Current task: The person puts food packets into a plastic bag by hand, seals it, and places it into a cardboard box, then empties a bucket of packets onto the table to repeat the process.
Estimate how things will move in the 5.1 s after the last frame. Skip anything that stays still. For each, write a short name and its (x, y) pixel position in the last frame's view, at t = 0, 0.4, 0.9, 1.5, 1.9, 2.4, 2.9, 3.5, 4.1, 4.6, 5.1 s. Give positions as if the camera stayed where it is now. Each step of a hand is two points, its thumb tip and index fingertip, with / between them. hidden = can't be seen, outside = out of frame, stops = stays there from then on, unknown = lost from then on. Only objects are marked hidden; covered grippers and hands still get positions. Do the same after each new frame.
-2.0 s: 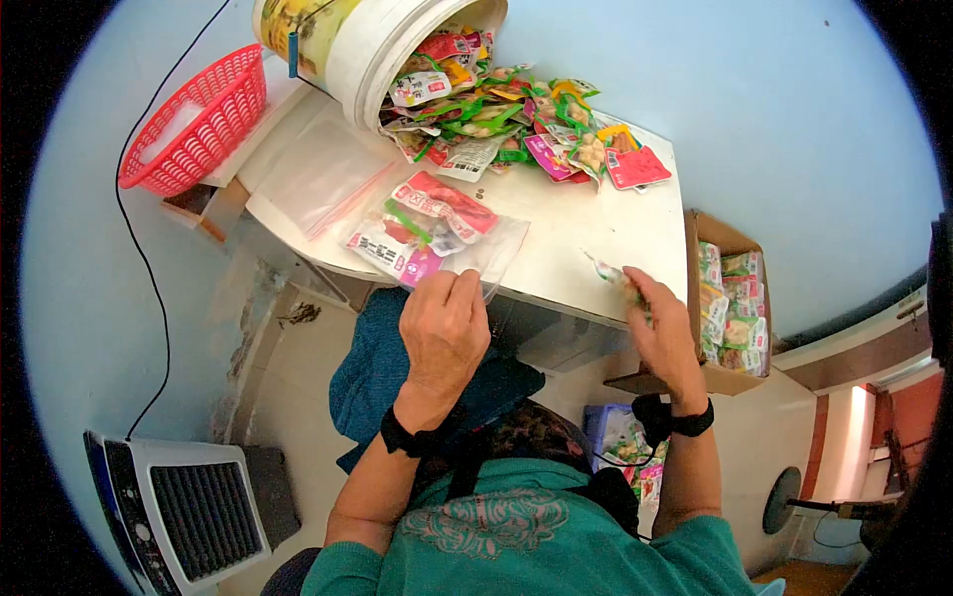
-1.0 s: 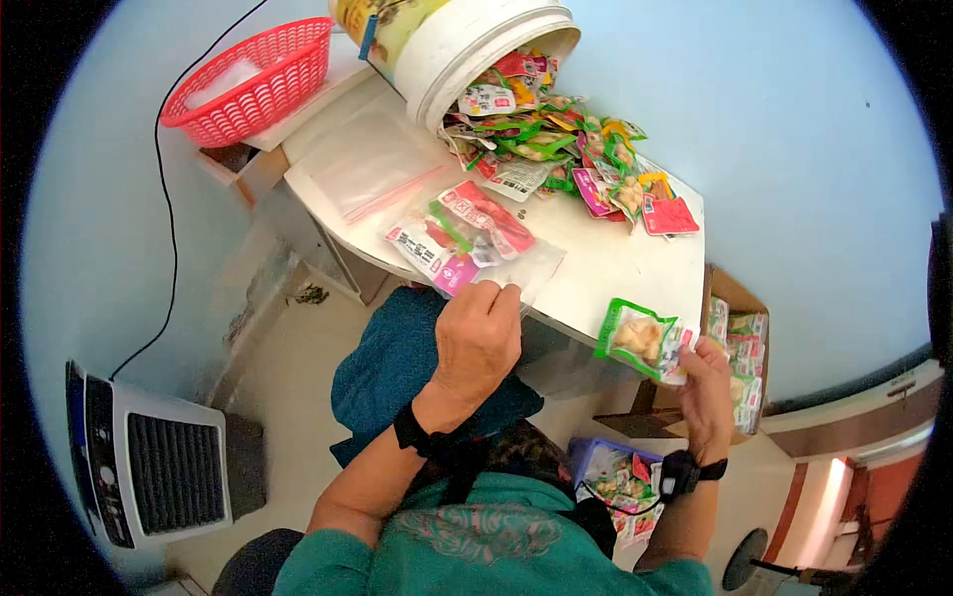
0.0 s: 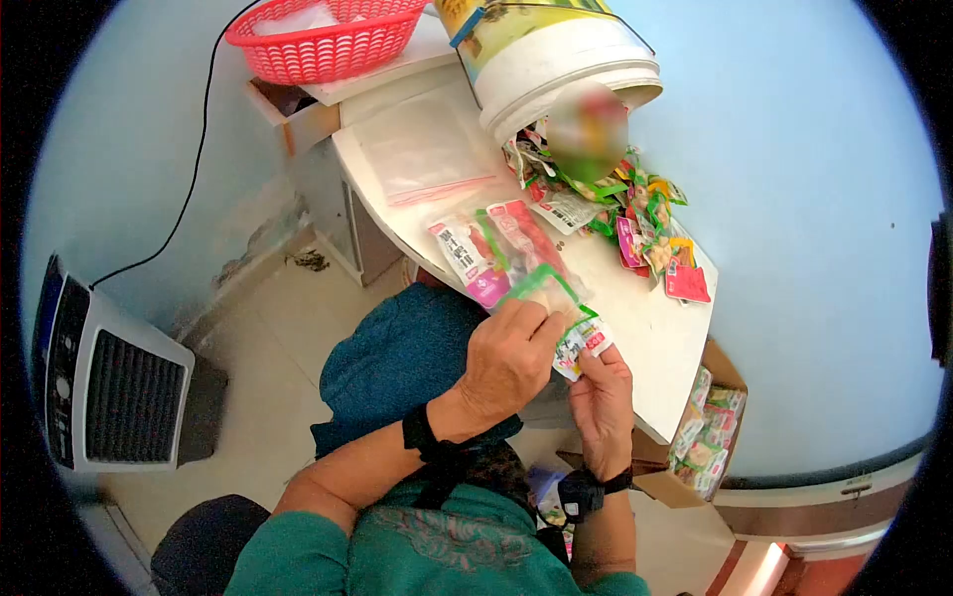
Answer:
green and white snack packet: (554, 317) (502, 262) (486, 246) (503, 244) (495, 244) (481, 323) (460, 439) (456, 421) (455, 430) (472, 441) (481, 449)
clear zip bag with snack packets: (506, 264) (501, 260) (508, 256) (525, 268) (521, 268) (559, 279) (435, 398) (430, 387) (443, 402) (465, 419) (474, 429)
left hand: (551, 333)/(560, 318) (550, 330)/(556, 315) (543, 326)/(552, 311) (501, 359)/(546, 313) (517, 335)/(550, 308) (531, 266)/(544, 250) (365, 309)/(396, 319) (363, 316)/(384, 317) (453, 381)/(457, 335) (489, 388)/(485, 377) (490, 412)/(483, 401)
right hand: (585, 347)/(581, 323) (541, 296)/(533, 266) (507, 287)/(498, 285) (607, 323)/(615, 295) (585, 321)/(583, 298) (594, 309)/(601, 293) (533, 373)/(515, 365) (529, 363)/(519, 357) (518, 382)/(516, 377) (526, 397)/(526, 387) (512, 413)/(505, 407)

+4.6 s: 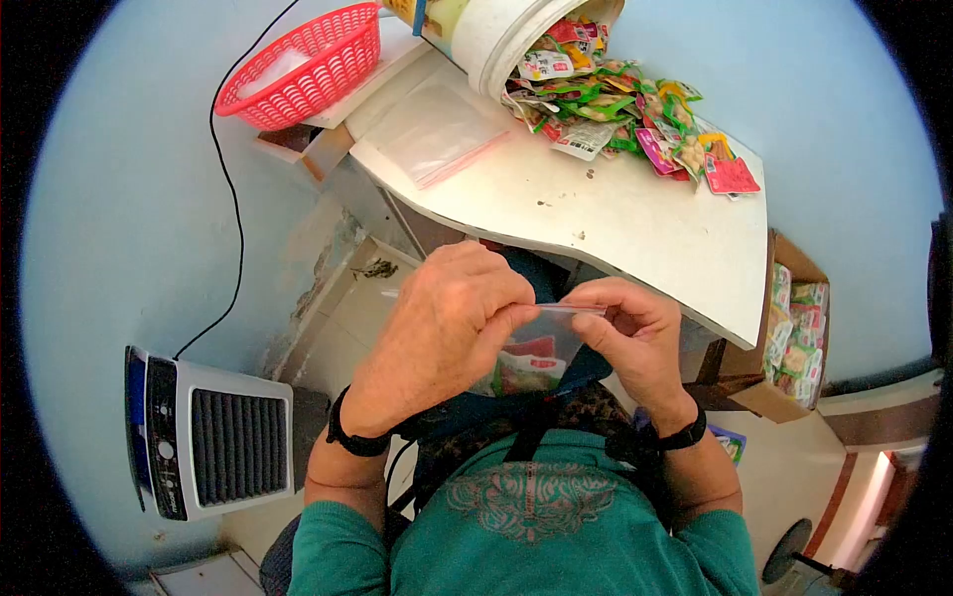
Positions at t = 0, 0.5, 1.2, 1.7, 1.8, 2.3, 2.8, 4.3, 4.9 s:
green and white snack packet: (526, 371) (534, 377) (541, 383) hidden hidden hidden hidden hidden hidden
clear zip bag with snack packets: (514, 352) (524, 359) (504, 360) (480, 350) (479, 350) (516, 361) (532, 363) (493, 381) (494, 374)
left hand: (527, 315)/(519, 304) (534, 338)/(522, 328) (423, 332)/(405, 321) (388, 347)/(374, 326) (388, 348)/(373, 316) (495, 354)/(487, 339) (501, 363)/(491, 353) (507, 346)/(507, 343) (506, 343)/(503, 346)
right hand: (571, 317)/(569, 308) (559, 336)/(550, 331) (578, 343)/(569, 336) (547, 347)/(538, 340) (549, 347)/(539, 337) (549, 352)/(546, 344) (560, 374)/(554, 322) (541, 412)/(520, 354) (540, 388)/(526, 363)

